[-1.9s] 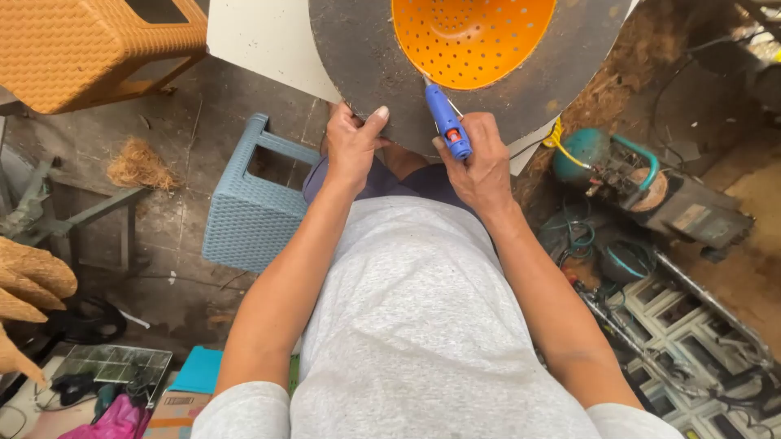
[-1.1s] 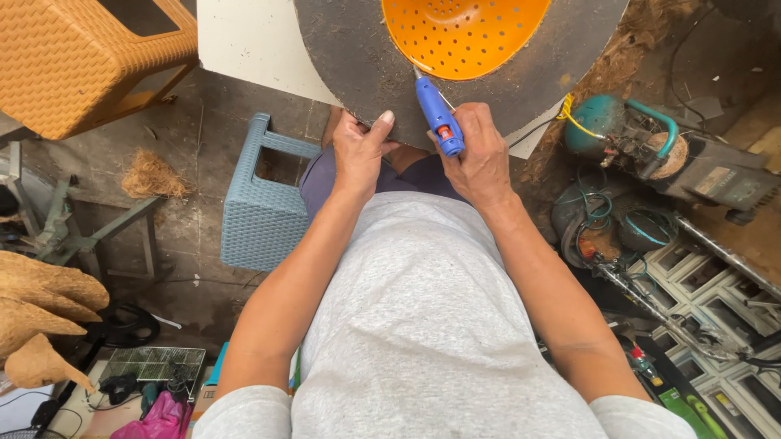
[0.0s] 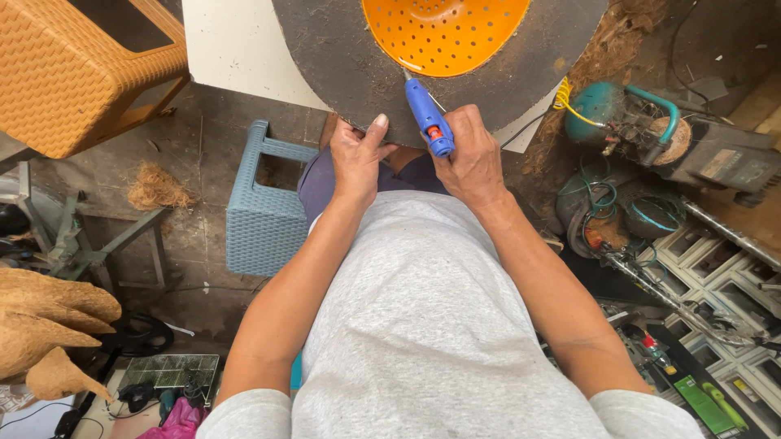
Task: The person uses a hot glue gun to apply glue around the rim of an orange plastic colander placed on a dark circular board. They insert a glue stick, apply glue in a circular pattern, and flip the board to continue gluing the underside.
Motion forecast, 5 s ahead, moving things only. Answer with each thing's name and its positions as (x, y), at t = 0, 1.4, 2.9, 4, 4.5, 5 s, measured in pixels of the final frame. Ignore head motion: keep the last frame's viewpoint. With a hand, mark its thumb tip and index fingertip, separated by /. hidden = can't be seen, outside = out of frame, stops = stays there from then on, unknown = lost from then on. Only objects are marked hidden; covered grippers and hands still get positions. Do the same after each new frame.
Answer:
blue hot glue gun: (427, 115) (438, 116) (450, 116) (580, 178) (501, 219) (512, 252)
dark round board with orange colander: (444, 12) (442, 13) (439, 14) outside stops
left hand: (384, 116)/(371, 114) (383, 115)/(371, 116) (381, 114)/(369, 111) (366, 163)/(338, 186) (489, 227)/(510, 216) (487, 258)/(504, 252)
right hand: (426, 133)/(442, 131) (441, 133)/(453, 133) (449, 132)/(465, 137) (560, 194)/(551, 180) (482, 221)/(481, 218) (502, 248)/(504, 248)

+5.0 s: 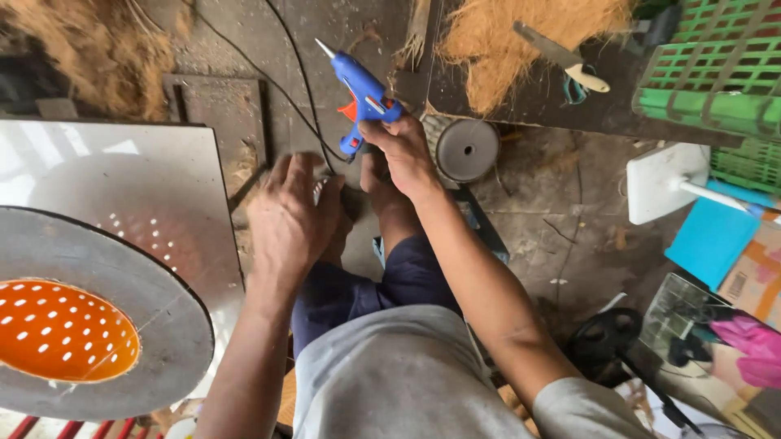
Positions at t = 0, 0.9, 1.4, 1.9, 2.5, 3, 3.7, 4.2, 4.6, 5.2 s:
blue hot glue gun: (362, 90) (284, 98) (283, 118) (303, 101) (322, 86) (329, 65) (304, 126) (193, 56) outside hidden
long translucent glue stick: hidden hidden hidden hidden hidden (502, 158) (439, 151) (308, 38) outside hidden
left hand: (344, 183)/(323, 164) (290, 147)/(274, 126) (288, 125)/(288, 135) (281, 107)/(283, 103) (333, 105)/(330, 98) (341, 101)/(335, 92) (333, 131)/(330, 141) (282, 84)/(270, 102) outside outside
right hand: (352, 121)/(356, 109) (452, 256)/(452, 252) (465, 155)/(463, 152) (458, 105)/(461, 103) (457, 119)/(455, 124) (562, 207)/(560, 183) (466, 186)/(458, 197) (356, 157)/(346, 170) (188, 54)/(191, 91) outside

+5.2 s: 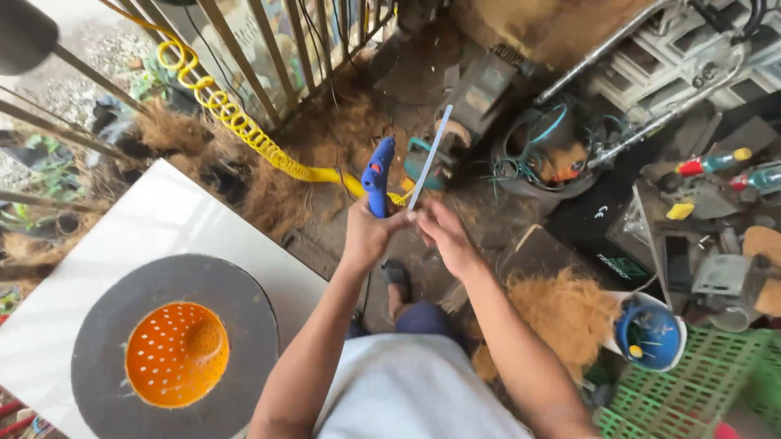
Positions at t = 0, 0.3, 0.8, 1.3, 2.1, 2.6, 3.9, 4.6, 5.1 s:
blue hot glue gun: (377, 171) (402, 175) (394, 191) (388, 192) (302, 208) (311, 184) (282, 171) (295, 181) (306, 196)
long translucent glue stick: (430, 159) (459, 163) (447, 169) (428, 158) (392, 213) (369, 204) (335, 199) (360, 197) (386, 205)
left hand: (415, 213)/(391, 211) (441, 215)/(417, 214) (436, 223)/(414, 230) (424, 217)/(404, 224) (333, 239)/(333, 235) (359, 207)/(355, 209) (332, 196)/(321, 204) (313, 216)/(328, 215) (321, 226)/(328, 225)
right hand: (416, 215)/(411, 214) (460, 149)/(460, 142) (686, 29)/(661, 55) (430, 155)/(416, 157) (408, 213)/(407, 221) (386, 212)/(377, 220) (342, 203)/(338, 195) (368, 197)/(369, 198) (373, 204)/(379, 200)

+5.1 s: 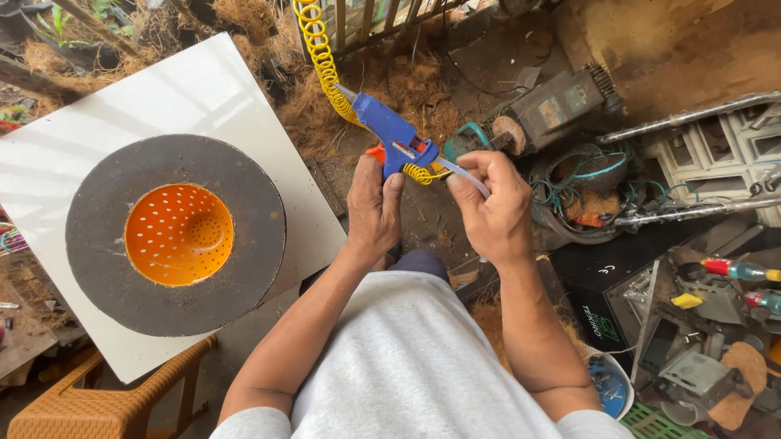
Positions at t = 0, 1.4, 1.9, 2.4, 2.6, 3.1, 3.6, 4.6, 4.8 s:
blue hot glue gun: (393, 134) (323, 172) (273, 195) (264, 211) (263, 205) (260, 219) (241, 198) stops
dark round board with orange colander: (178, 234) (178, 234) (178, 234) (199, 229) (210, 224) (207, 230) stops
long translucent glue stick: (470, 178) (428, 208) (347, 203) (333, 184) (342, 186) (342, 213) (320, 194) stops
left hand: (397, 170)/(398, 172) (342, 206)/(351, 211) (282, 268)/(279, 237) (224, 313)/(194, 339) (220, 309)/(189, 337) (210, 315)/(184, 334) (152, 300)/(111, 315) stops
right hand: (458, 172)/(463, 170) (329, 193)/(327, 186) (269, 216)/(274, 212) (267, 233)/(276, 230) (263, 230)/(269, 220) (257, 234)/(267, 238) (237, 214)/(250, 217) stops

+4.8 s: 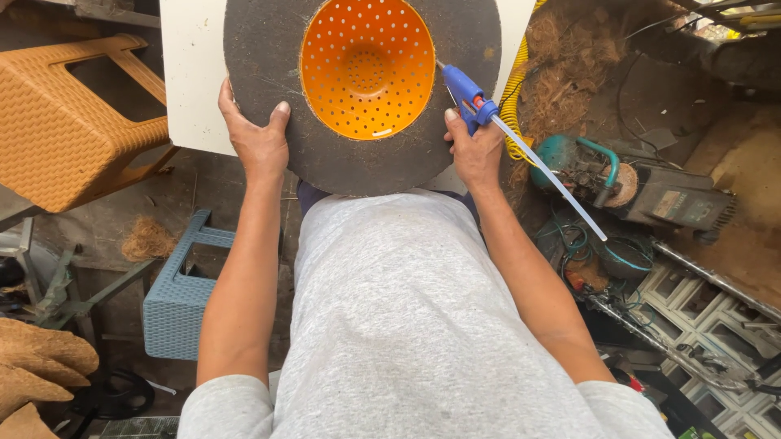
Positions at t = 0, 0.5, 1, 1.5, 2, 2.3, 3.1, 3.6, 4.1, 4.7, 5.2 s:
blue hot glue gun: (466, 95) (466, 93) (466, 94) (465, 90) (466, 91) (466, 95) (472, 95) (468, 85) (468, 86) (471, 104) (499, 78)
long translucent glue stick: (549, 177) (550, 175) (553, 175) (548, 175) (553, 175) (554, 178) (561, 179) (559, 164) (565, 164) (591, 159) (604, 145)
left hand: (281, 103)/(227, 80) (281, 104)/(227, 80) (281, 103)/(227, 80) (282, 105)/(228, 83) (281, 104)/(227, 82) (281, 104)/(227, 82) (282, 105)/(227, 84) (282, 106)/(227, 84) (281, 103)/(227, 82) (282, 103)/(226, 76) (243, 65)/(195, 46)
right hand: (451, 113)/(452, 114) (451, 111)/(454, 117) (452, 112)/(456, 118) (451, 108)/(460, 103) (451, 110)/(460, 107) (450, 112)/(459, 112) (457, 112)/(460, 118) (454, 102)/(457, 109) (454, 104)/(462, 105) (459, 124)/(468, 142) (479, 97)/(478, 100)

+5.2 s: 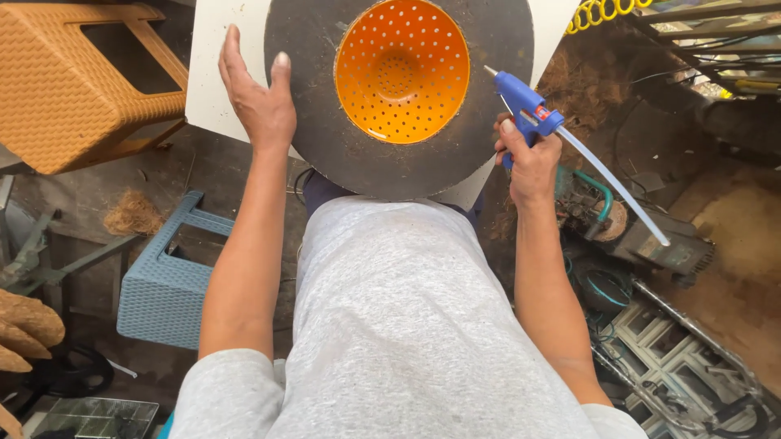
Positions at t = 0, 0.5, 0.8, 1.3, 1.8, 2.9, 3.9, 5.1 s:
blue hot glue gun: (525, 106) (529, 83) (542, 91) (530, 111) (522, 115) (460, 142) (435, 197) (419, 167)
dark round board with orange colander: (402, 71) (402, 70) (405, 72) (405, 72) (405, 72) (414, 73) stops
long translucent glue stick: (616, 183) (599, 155) (595, 165) (597, 182) (595, 178) (545, 206) (541, 254) (523, 224)
left hand: (277, 56)/(232, 31) (319, 123)/(266, 92) (324, 105)/(284, 66) (324, 78)/(309, 87) unknown
right hand: (503, 121)/(500, 124) (512, 96)/(499, 99) (526, 104)/(508, 106) (518, 123)/(500, 125) (505, 127)/(491, 127) (443, 162)/(444, 163) (430, 209)/(436, 202) (415, 184)/(424, 177)

